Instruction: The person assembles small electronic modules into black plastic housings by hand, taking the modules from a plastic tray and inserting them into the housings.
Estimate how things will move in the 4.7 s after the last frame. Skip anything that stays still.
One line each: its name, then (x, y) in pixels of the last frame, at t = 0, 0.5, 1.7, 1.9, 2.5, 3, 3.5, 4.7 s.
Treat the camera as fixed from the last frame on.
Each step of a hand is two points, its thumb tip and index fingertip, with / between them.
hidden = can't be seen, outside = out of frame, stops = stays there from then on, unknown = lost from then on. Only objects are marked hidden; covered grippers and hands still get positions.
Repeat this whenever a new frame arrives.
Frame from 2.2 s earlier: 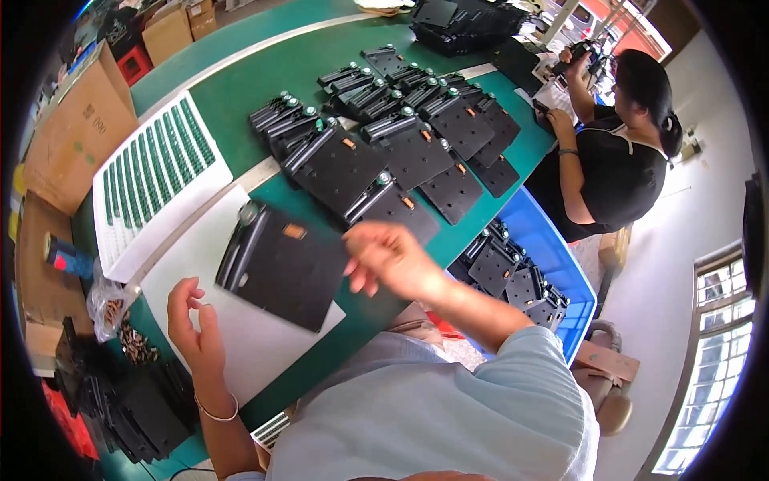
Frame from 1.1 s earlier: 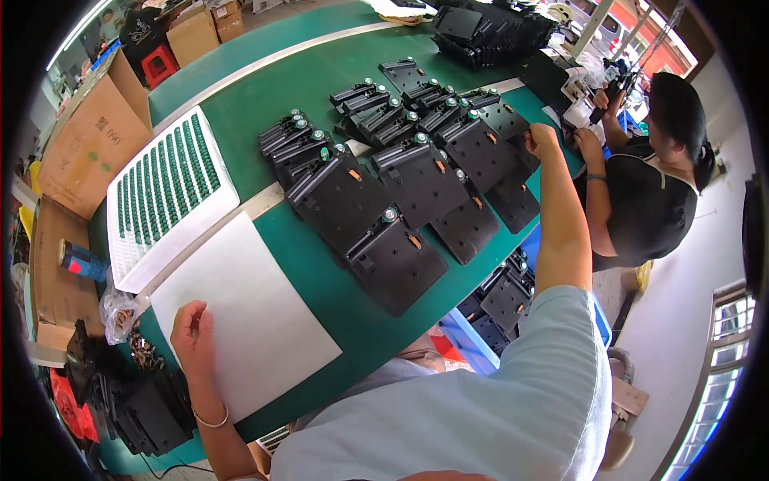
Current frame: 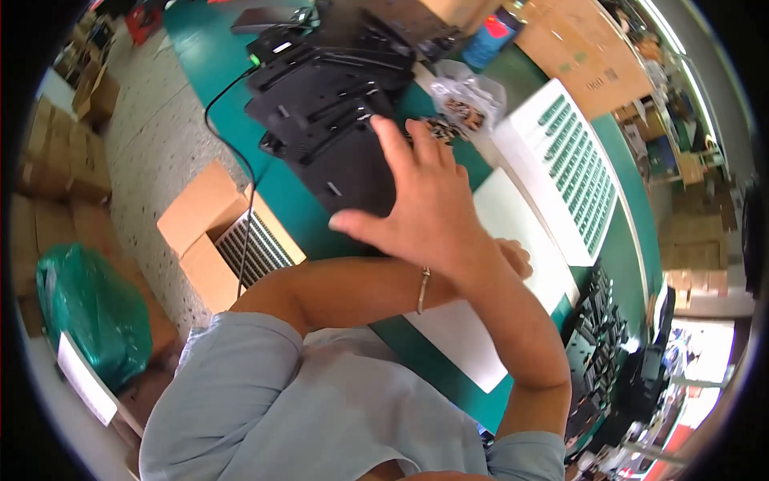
black plastic housing: (351, 171) (439, 194) (476, 327) (476, 329) (479, 334) (473, 328) (472, 326) (467, 319)
round green electronic module: hidden hidden hidden hidden hidden (536, 276) (534, 276) (515, 300)
left hand: (508, 289)/(506, 282) (532, 275)/(533, 268) (497, 306)/(513, 293) (495, 309)/(511, 294) (498, 311)/(512, 297) (493, 304)/(509, 293) (492, 301)/(508, 289) (490, 297)/(508, 288)
right hand: (350, 214)/(383, 124) (421, 301)/(471, 176) (554, 276)/(556, 266) (563, 176)/(560, 172) (553, 147)/(557, 147) (539, 288)/(543, 290) (533, 284)/(540, 274) (516, 308)/(520, 298)

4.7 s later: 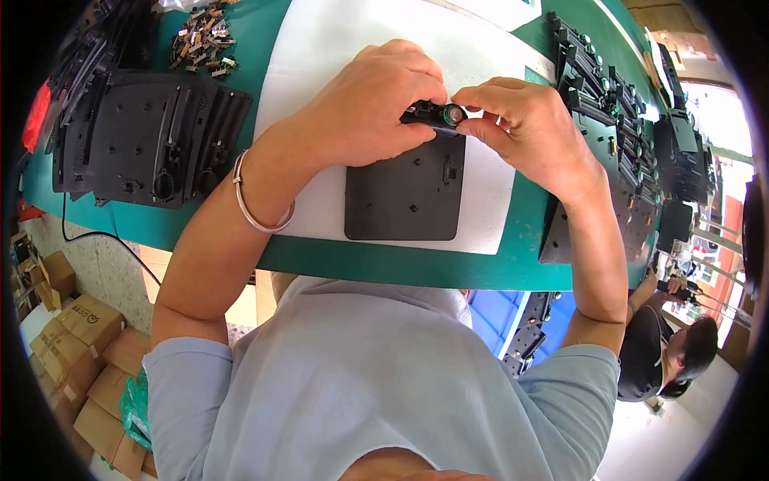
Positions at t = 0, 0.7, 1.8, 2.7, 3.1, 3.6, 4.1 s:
right hand: (465, 124)/(461, 107) (468, 116)/(466, 107) (471, 131)/(469, 117) (455, 124)/(458, 117) (452, 125)/(458, 119) (463, 122)/(469, 118) (525, 129)/(525, 126)

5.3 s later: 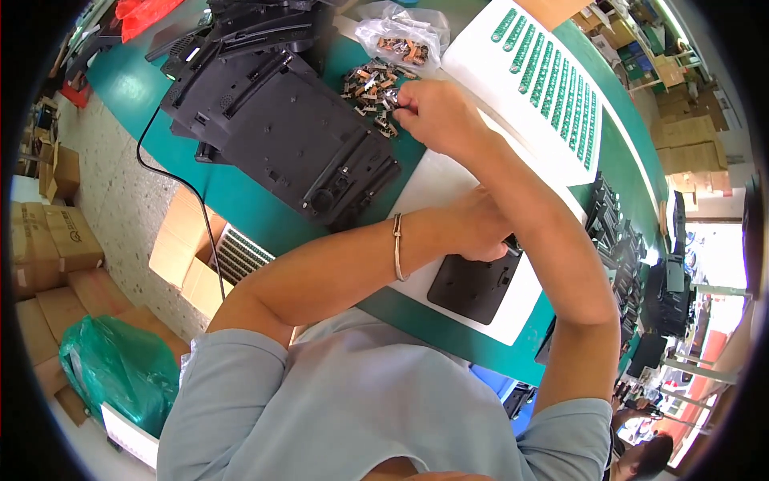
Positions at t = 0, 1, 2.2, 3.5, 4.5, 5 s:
small copper-colored switch: hidden hidden (539, 220) (558, 246) (504, 274) (503, 275)
left hand: (507, 246)/(535, 220) (505, 245)/(525, 226) (493, 241)/(508, 225) (491, 242)/(507, 227) (492, 238)/(507, 224) (494, 237)/(508, 224)
right hand: (403, 115)/(404, 106) (408, 123)/(396, 111) (543, 221)/(540, 228) (549, 254)/(557, 238) (500, 284)/(509, 270) (499, 284)/(508, 272)

